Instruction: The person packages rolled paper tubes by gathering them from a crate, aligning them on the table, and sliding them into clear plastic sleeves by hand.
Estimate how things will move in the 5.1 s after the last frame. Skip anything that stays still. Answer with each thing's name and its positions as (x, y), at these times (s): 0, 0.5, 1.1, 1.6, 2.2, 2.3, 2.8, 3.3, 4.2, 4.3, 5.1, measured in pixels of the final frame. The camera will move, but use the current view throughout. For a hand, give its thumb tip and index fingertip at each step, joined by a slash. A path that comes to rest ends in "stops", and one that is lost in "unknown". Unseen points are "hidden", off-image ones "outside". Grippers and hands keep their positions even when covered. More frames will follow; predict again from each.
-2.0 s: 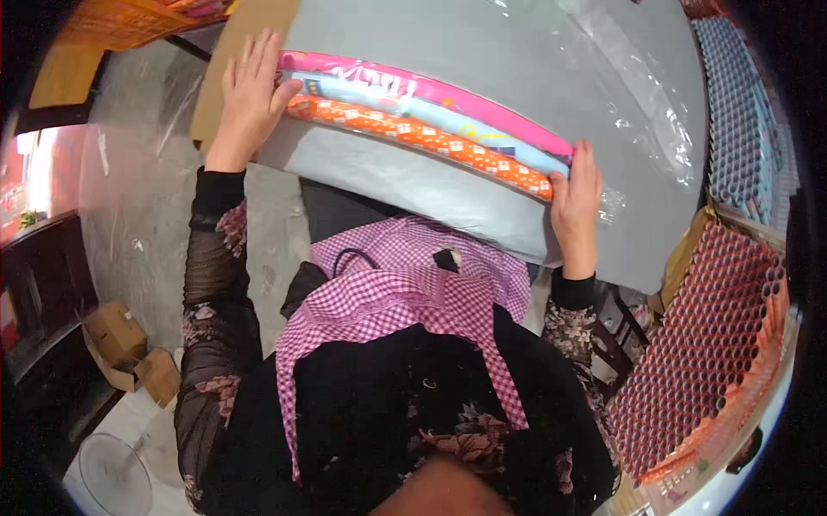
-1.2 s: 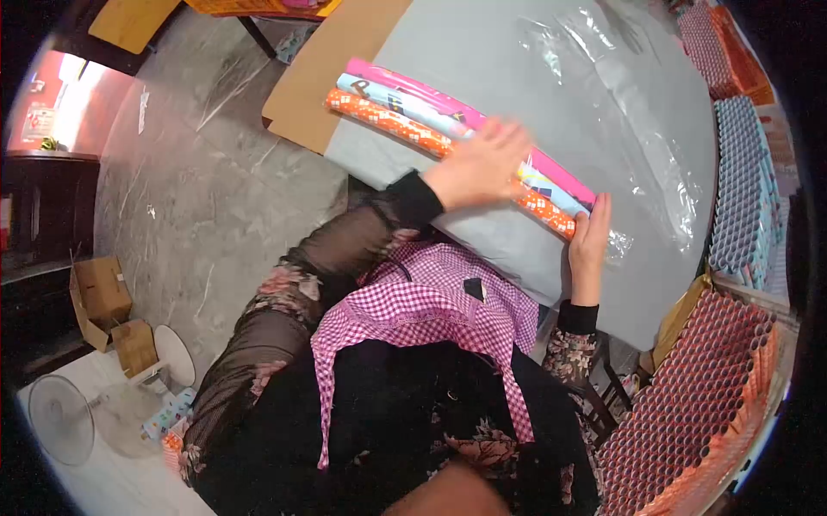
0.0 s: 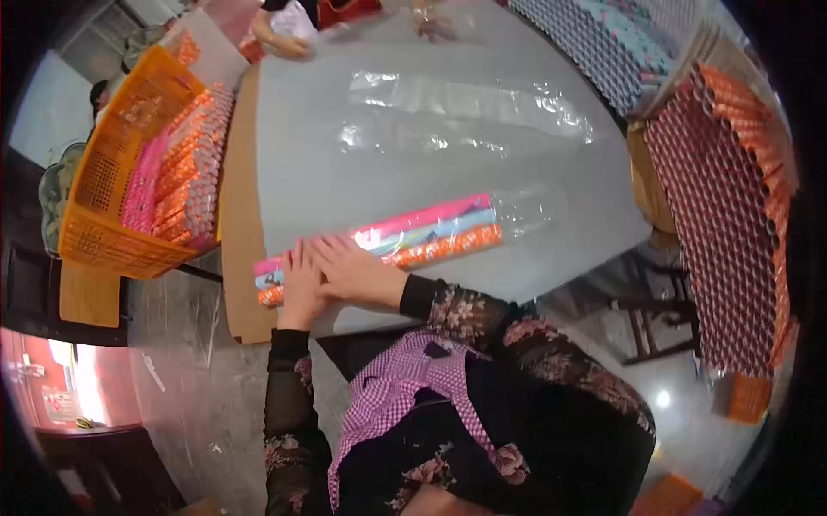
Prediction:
bundle of pink, blue and orange paper tubes in a clear sleeve: (384, 245) (413, 244) (388, 246) (360, 249) (327, 290) (332, 296) (373, 270) (347, 249) (289, 153) (284, 146) (246, 149)
left hand: (331, 280)/(318, 242) (350, 284)/(316, 235) (351, 282)/(317, 234) (352, 282)/(315, 234) (345, 302)/(301, 271) (344, 303)/(300, 274) (338, 310)/(305, 286) (322, 277)/(284, 275) (298, 169)/(260, 182) (296, 164)/(258, 177) (260, 159)/(252, 171)
right hand: (319, 291)/(313, 249) (406, 264)/(411, 214) (479, 222)/(484, 195) (477, 219)/(478, 192) (437, 205)/(432, 178) (432, 201)/(427, 174) (404, 177)/(401, 154) (437, 186)/(430, 169) (430, 212)/(419, 190) (430, 213)/(419, 191) (426, 218)/(414, 195)

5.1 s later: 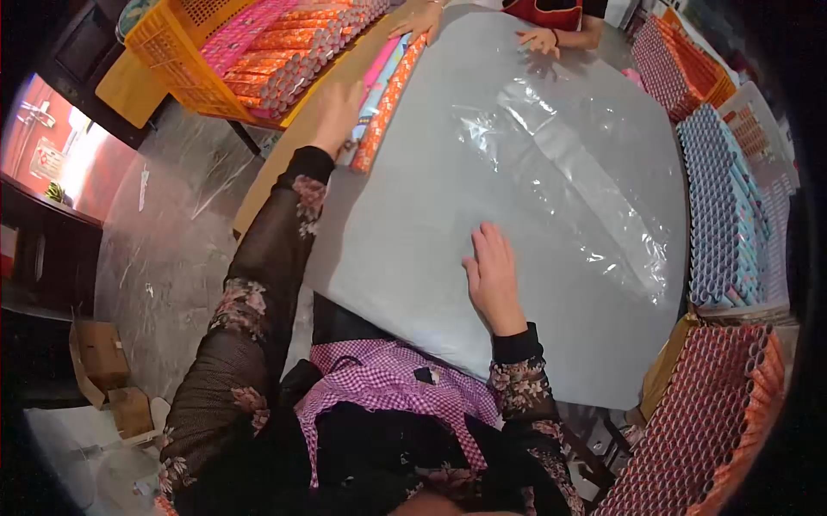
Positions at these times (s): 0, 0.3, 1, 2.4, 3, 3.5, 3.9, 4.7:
left hand: (362, 84)/(345, 89) (106, 106)/(151, 22) (48, 361)/(29, 311) (160, 404)/(198, 418) (231, 461)/(294, 496) (270, 474)/(334, 504) unknown

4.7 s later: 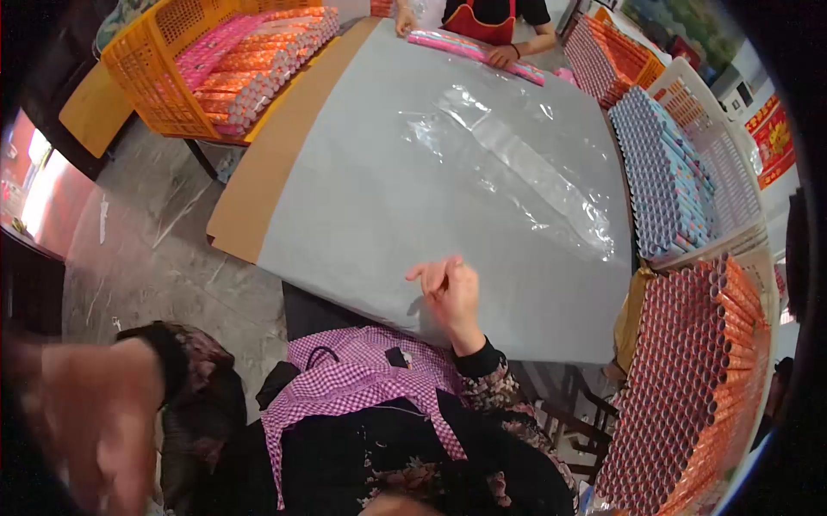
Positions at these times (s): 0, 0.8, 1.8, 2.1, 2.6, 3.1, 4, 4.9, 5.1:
right hand: (461, 253)/(438, 289) (415, 321)/(400, 321) (470, 329)/(481, 311) (472, 330)/(483, 308) (464, 337)/(467, 322) (444, 370)/(432, 356) (390, 165)/(388, 143) (386, 153)/(384, 130) (386, 154)/(384, 132)

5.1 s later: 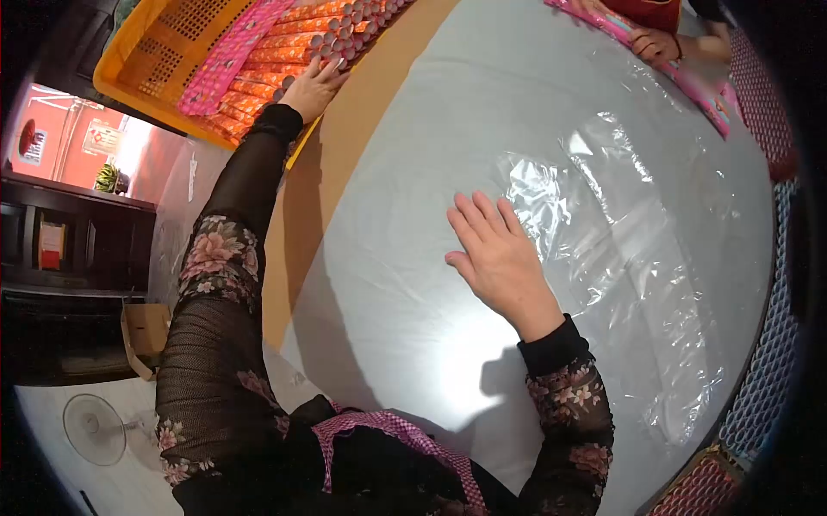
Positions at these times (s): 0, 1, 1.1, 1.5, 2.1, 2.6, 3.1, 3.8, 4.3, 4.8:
pink cartoon-print paper tube: hidden hidden hidden hidden hidden hidden (358, 32) (360, 32) (410, 68) (399, 235)
left hand: (331, 95)/(342, 80) (325, 84)/(331, 75) (333, 76)/(336, 69) (352, 51)/(347, 50) (353, 47)/(347, 48) (365, 35)/(364, 30) (432, 53)/(428, 47) (417, 43)/(423, 30) (449, 111)/(460, 93) (429, 363)/(443, 350)

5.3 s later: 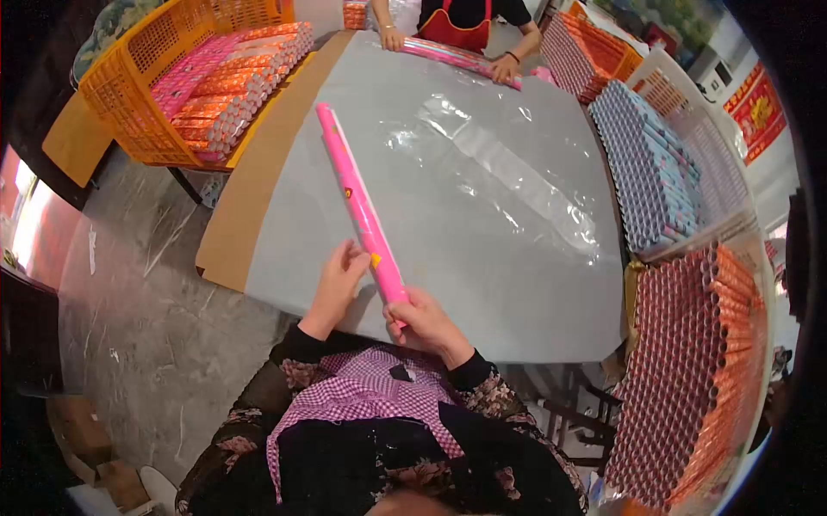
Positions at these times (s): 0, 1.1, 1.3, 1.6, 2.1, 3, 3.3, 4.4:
pink cartoon-print paper tube: (359, 206) (326, 232) (308, 215) (305, 233) (313, 242) (309, 273) (300, 254) (294, 270)
left hand: (362, 256)/(358, 241) (326, 246)/(353, 269) (339, 237)/(350, 252) (312, 267)/(337, 284) (299, 252)/(325, 280) (266, 227)/(290, 246) (277, 207)/(282, 225) (254, 207)/(263, 225)
right hand: (390, 309)/(389, 312) (375, 377)/(370, 368) (381, 337)/(390, 315) (379, 386)/(372, 373) (380, 385)/(377, 373) (389, 381)/(382, 372) (377, 343)/(390, 324) (376, 356)/(384, 337)

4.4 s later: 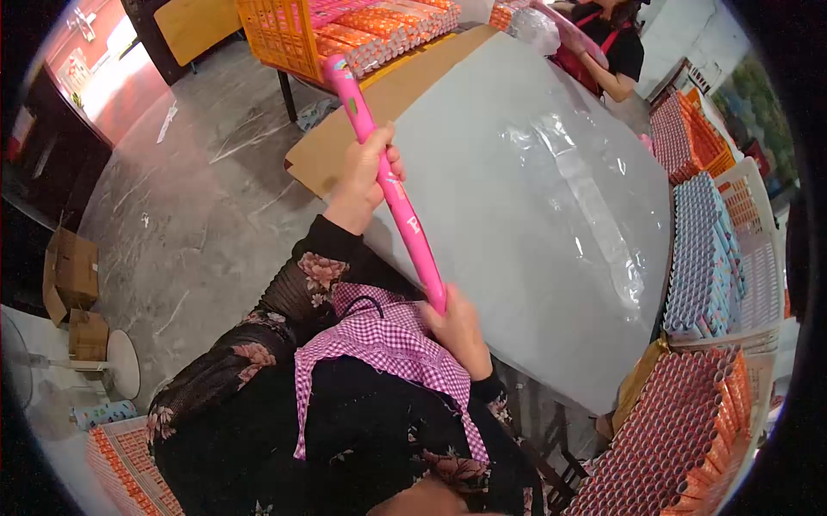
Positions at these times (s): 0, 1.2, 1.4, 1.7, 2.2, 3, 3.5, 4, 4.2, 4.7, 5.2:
pink cartoon-print paper tube: (393, 191) (409, 192) (413, 191) (424, 189) (415, 194) (413, 203) (415, 190) (422, 204) (418, 202) (409, 186) (408, 184)
left hand: (385, 121)/(385, 140) (404, 111)/(399, 133) (407, 111)/(402, 131) (425, 130)/(415, 153) (410, 136)/(408, 151) (382, 132)/(394, 150) (405, 122)/(400, 145) (385, 118)/(411, 138) (394, 121)/(409, 140) (387, 122)/(394, 141) (390, 131)/(391, 141)
right hand: (423, 305)/(437, 292) (435, 302)/(444, 289) (439, 305)/(448, 290) (438, 322)/(437, 304) (439, 315)/(444, 305) (444, 323)/(434, 319) (444, 307)/(455, 289) (448, 319)/(439, 312) (445, 318)/(437, 313) (453, 291)/(471, 267) (455, 287)/(466, 266)

